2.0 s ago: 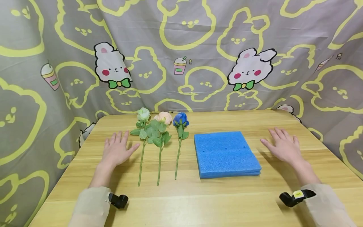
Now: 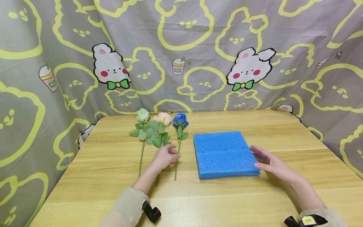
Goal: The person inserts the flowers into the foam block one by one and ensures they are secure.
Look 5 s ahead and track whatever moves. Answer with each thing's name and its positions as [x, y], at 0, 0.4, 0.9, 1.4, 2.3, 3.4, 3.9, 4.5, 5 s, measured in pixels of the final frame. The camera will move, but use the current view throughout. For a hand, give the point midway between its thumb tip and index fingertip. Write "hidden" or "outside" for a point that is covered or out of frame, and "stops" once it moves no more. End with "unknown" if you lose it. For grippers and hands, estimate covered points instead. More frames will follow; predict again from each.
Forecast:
blue artificial rose: [180, 134] [180, 134] [181, 134] [182, 134] [183, 122] [193, 105] [210, 98] [234, 93] [246, 89]
left hand: [178, 152] [179, 154] [178, 152] [178, 153] [180, 149] [196, 135] [210, 132] [232, 132] [242, 128]

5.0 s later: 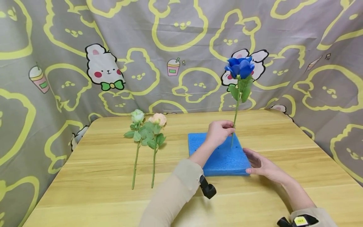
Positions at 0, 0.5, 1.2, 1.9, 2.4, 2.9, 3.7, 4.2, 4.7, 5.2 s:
blue artificial rose: [239, 90] [249, 96] [249, 101] [252, 104] [254, 106] [252, 109] stops
left hand: [237, 128] [243, 130] [242, 134] [243, 137] [243, 138] [242, 141] [236, 135] [214, 127] [183, 127] [153, 136]

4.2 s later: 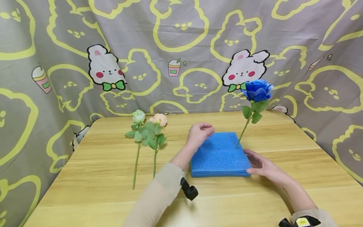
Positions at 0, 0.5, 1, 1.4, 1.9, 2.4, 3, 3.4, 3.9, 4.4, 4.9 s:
peach artificial rose: [157, 137] [157, 137] [157, 137] [157, 137] [157, 137] [158, 138] [164, 138] [167, 138] [167, 126] [173, 115] [186, 102]
left hand: [214, 128] [183, 127] [154, 136] [151, 148] [154, 153] [157, 155] [159, 158] [160, 157] [164, 151] [173, 141] [186, 134]

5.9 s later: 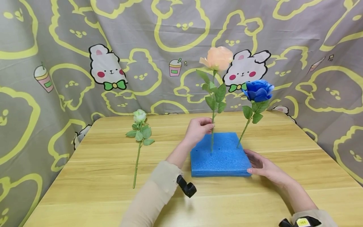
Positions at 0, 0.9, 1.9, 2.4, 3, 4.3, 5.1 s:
peach artificial rose: [214, 90] [224, 93] [229, 105] stops
left hand: [215, 124] [224, 124] [224, 134] [224, 136] [223, 136] [209, 130] [159, 131]

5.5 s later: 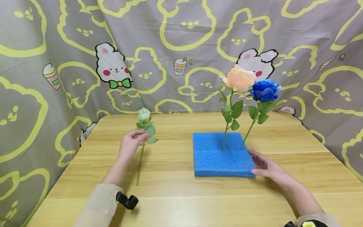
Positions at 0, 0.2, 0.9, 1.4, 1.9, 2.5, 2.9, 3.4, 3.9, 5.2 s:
pale green artificial rose: [145, 131] [145, 131] [145, 131] [144, 134] [146, 134] [149, 134] [155, 133] [156, 130] [165, 117] [190, 87]
left hand: [146, 134] [141, 137] [139, 148] [141, 151] [143, 152] [145, 155] [148, 155] [154, 152] [163, 146] [194, 126]

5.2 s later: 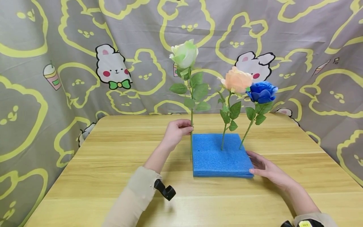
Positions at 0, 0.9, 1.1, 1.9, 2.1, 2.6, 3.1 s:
pale green artificial rose: [190, 88] [201, 88] [201, 89] [203, 95] [204, 97] [203, 101] hidden
left hand: [193, 127] [202, 126] [202, 127] [202, 131] [202, 133] [202, 136] unknown

